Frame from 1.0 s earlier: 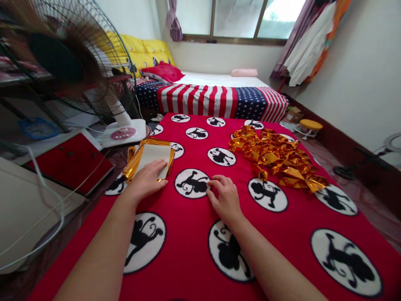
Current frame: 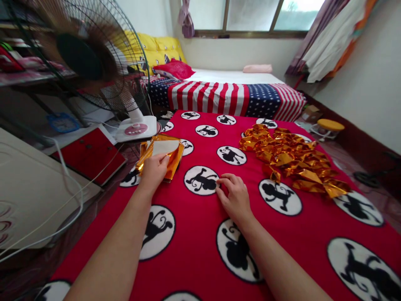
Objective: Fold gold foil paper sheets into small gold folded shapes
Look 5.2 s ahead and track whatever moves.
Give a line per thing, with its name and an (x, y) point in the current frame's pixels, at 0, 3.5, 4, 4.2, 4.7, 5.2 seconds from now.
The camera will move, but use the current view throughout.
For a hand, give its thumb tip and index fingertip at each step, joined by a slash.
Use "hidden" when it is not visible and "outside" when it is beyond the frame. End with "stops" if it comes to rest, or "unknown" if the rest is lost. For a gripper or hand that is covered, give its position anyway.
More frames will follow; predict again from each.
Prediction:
gold foil sheet with white back: hidden (211, 190) (204, 189) (202, 190) (219, 182) (225, 191)
right hand: (219, 187)/(217, 184) (225, 190)/(223, 191) (220, 196)/(214, 194) (216, 200)/(209, 197) (239, 191)/(227, 183) (237, 201)/(232, 204)

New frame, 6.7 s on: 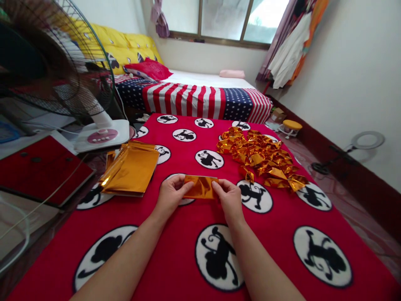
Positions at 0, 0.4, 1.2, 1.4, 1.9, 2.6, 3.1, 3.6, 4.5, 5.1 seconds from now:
gold foil sheet with white back: (200, 187) (201, 188) (201, 189) (200, 189) (200, 190) (199, 191) (198, 193) stops
left hand: (195, 184)/(192, 182) (193, 181)/(192, 183) (190, 181)/(188, 182) (190, 181)/(188, 182) (190, 181)/(188, 183) (189, 181)/(183, 184) (189, 184)/(184, 180) (187, 186)/(191, 187) (194, 200)/(194, 191) (188, 197)/(192, 191)
right hand: (212, 182)/(211, 185) (212, 182)/(213, 187) (214, 181)/(214, 187) (215, 182)/(214, 188) (215, 182)/(213, 188) (213, 183)/(212, 188) (212, 185)/(211, 191) (212, 188)/(212, 187) (201, 198)/(207, 190) (214, 201)/(207, 190)

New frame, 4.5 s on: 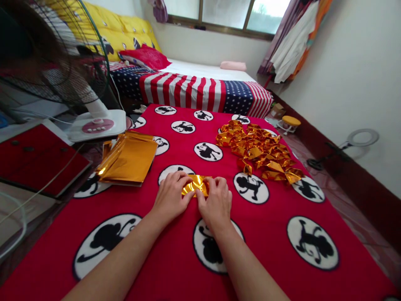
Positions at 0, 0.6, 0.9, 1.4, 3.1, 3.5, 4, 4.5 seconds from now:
right hand: (200, 189)/(205, 181) (212, 192)/(205, 181) (210, 190)/(205, 178) (165, 190)/(186, 166) (162, 197)/(181, 171) (189, 207)/(202, 180) (197, 207)/(201, 181) (205, 199)/(201, 181)

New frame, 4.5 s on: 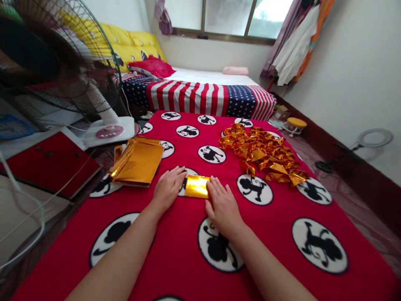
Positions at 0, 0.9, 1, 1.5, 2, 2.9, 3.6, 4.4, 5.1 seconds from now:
gold foil sheet with white back: (198, 186) (199, 168) (198, 170) (198, 179) stops
left hand: (184, 175)/(190, 173) (198, 186)/(200, 184) (196, 183)/(199, 183) (186, 179)/(187, 177) (187, 176)/(188, 172) (178, 187)/(191, 184) (188, 186)/(190, 187) (187, 184)/(184, 187) (184, 184)/(182, 188)
right hand: (209, 200)/(206, 182) (211, 173)/(205, 178) (210, 174)/(205, 178) (207, 179)/(207, 177) (209, 180)/(209, 174) (213, 188)/(207, 187) (207, 188)/(204, 191) (211, 186)/(209, 189) (212, 186)/(210, 189)

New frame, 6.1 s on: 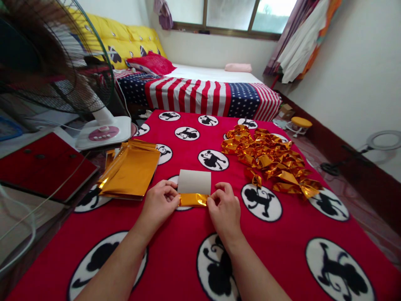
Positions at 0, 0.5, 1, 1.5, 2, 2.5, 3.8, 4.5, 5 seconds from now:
left hand: (178, 196)/(177, 202) (177, 197)/(177, 201) (176, 197)/(177, 197) (177, 198)/(184, 200) (192, 198)/(183, 200) (191, 198)/(184, 198) (186, 204)/(184, 199) (187, 196)/(181, 199) (189, 197)/(178, 191)
right hand: (214, 198)/(211, 202) (214, 198)/(211, 203) (214, 198)/(212, 202) (214, 198)/(212, 201) (211, 196)/(208, 195) (199, 198)/(206, 196) (206, 203)/(206, 197) (208, 199)/(206, 197) (208, 199)/(213, 189)

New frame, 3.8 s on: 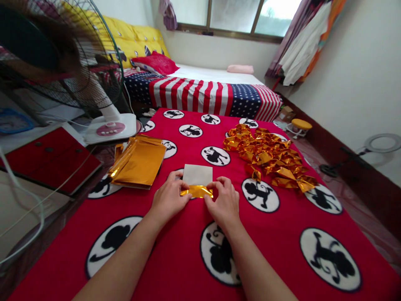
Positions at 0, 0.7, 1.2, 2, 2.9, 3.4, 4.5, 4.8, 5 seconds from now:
gold foil sheet with white back: (198, 181) (198, 180) (197, 181) (206, 183) (206, 179) (203, 177) stops
left hand: (190, 194)/(188, 190) (191, 187)/(186, 190) (193, 189)/(182, 183) (201, 191)/(195, 186) (198, 187)/(196, 188) (193, 183)/(192, 188) (190, 179)/(187, 188) stops
right hand: (209, 195)/(209, 189) (211, 190)/(209, 188) (211, 191)/(215, 182) (206, 189)/(212, 176) (206, 188)/(213, 175) (209, 186)/(215, 176) (213, 182)/(216, 178) stops

